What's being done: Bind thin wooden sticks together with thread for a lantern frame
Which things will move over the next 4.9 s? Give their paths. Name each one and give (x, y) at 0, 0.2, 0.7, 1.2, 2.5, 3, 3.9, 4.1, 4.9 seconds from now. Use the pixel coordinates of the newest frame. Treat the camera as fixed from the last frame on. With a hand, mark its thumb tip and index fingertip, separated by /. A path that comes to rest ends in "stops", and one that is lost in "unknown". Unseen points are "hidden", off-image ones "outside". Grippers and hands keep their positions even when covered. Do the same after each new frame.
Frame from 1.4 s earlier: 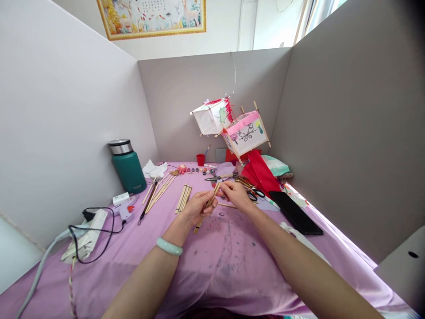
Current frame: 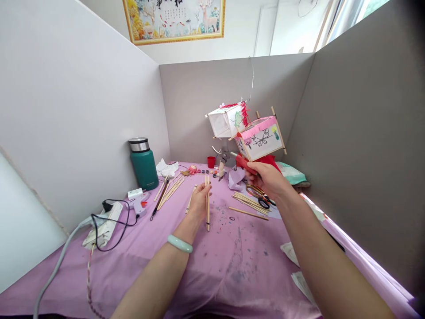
pair of thin wooden sticks: (207, 203) (207, 202) (216, 208) (212, 199) (211, 194) stops
red-handled shears: (238, 159) (231, 170) (235, 181) (239, 181) (217, 193) stops
left hand: (212, 184)/(209, 187) (210, 182)/(210, 184) (222, 189)/(222, 192) (218, 185)/(219, 188) (213, 182)/(211, 185) (213, 183)/(214, 185) stops
right hand: (245, 164)/(248, 171) (243, 174)/(241, 178) (228, 193)/(219, 179) (226, 193)/(230, 176) (215, 207)/(217, 195) stops

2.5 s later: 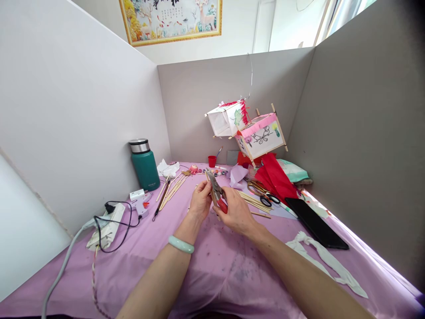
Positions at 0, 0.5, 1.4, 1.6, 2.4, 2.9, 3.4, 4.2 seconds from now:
pair of thin wooden sticks: (212, 193) (212, 192) (212, 192) (212, 192) (212, 193) (214, 200) (207, 202) (206, 201)
red-handled shears: (218, 192) (218, 193) (218, 193) (218, 193) (218, 194) (219, 192) (223, 190) (226, 187)
right hand: (216, 206)/(218, 194) (216, 207)/(218, 195) (217, 207)/(218, 195) (217, 207)/(218, 196) (218, 207)/(218, 197) (220, 205)/(220, 191) (228, 201)/(225, 186) (234, 197)/(228, 183)

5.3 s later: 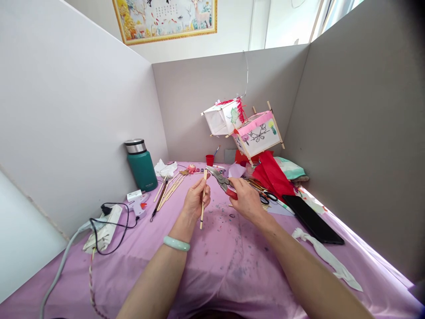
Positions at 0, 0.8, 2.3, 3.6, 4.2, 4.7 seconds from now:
pair of thin wooden sticks: (203, 199) (205, 202) (211, 203) (209, 197) (209, 195) (215, 191)
small black elastic loop: (232, 215) (232, 215) (232, 215) (221, 186) (219, 195) (226, 185)
left hand: (209, 181)/(210, 176) (209, 182)/(209, 180) (217, 184)/(221, 188) (221, 186)/(217, 189) (219, 185)/(215, 189) (222, 185)/(223, 194)
right hand: (232, 193)/(228, 181) (233, 193)/(233, 184) (225, 176)/(222, 178) (221, 186)/(224, 187) (219, 198)/(222, 206) (226, 187)/(226, 184)

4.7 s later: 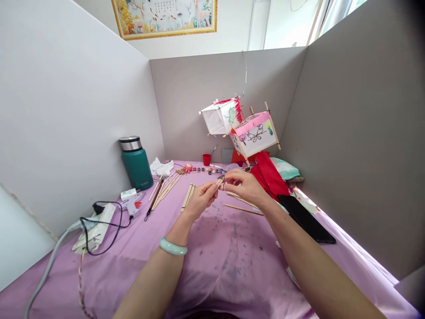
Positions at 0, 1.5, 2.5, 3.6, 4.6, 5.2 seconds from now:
pair of thin wooden sticks: (211, 191) hidden hidden (197, 203) (202, 203) (208, 206)
small black elastic loop: (222, 184) hidden hidden hidden (209, 184) (216, 184)
left hand: (218, 185)/(219, 193) (220, 191)/(221, 190) (219, 191)/(219, 184) (212, 190)/(216, 186) (211, 183)/(209, 180) (216, 186)/(219, 179)
right hand: (222, 186)/(222, 184) (215, 193)/(219, 198) (216, 189)/(217, 195) (219, 193)/(216, 190) (216, 187)/(215, 190) (220, 184)/(216, 186)

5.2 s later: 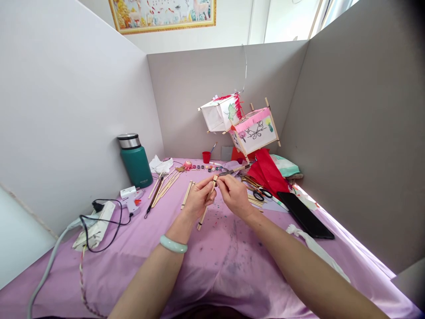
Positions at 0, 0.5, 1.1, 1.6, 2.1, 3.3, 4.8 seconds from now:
pair of thin wooden sticks: (207, 203) (209, 207) (208, 205) (208, 204) (208, 204) (214, 188) (208, 186)
bunch of bound wooden sticks: (187, 195) (187, 195) (187, 195) (187, 195) (187, 195) (191, 194) (205, 186)
left hand: (216, 183)/(218, 176) (215, 184)/(218, 177) (216, 183)/(217, 176) (216, 182)/(217, 175) (215, 183)/(217, 175) (196, 196)/(192, 194) (209, 189)/(206, 190)
right hand: (219, 181)/(216, 184) (218, 182)/(215, 183) (218, 183)/(215, 183) (217, 180)/(214, 184) (214, 182)/(215, 184) (213, 193)/(213, 196) (207, 195)/(206, 200)

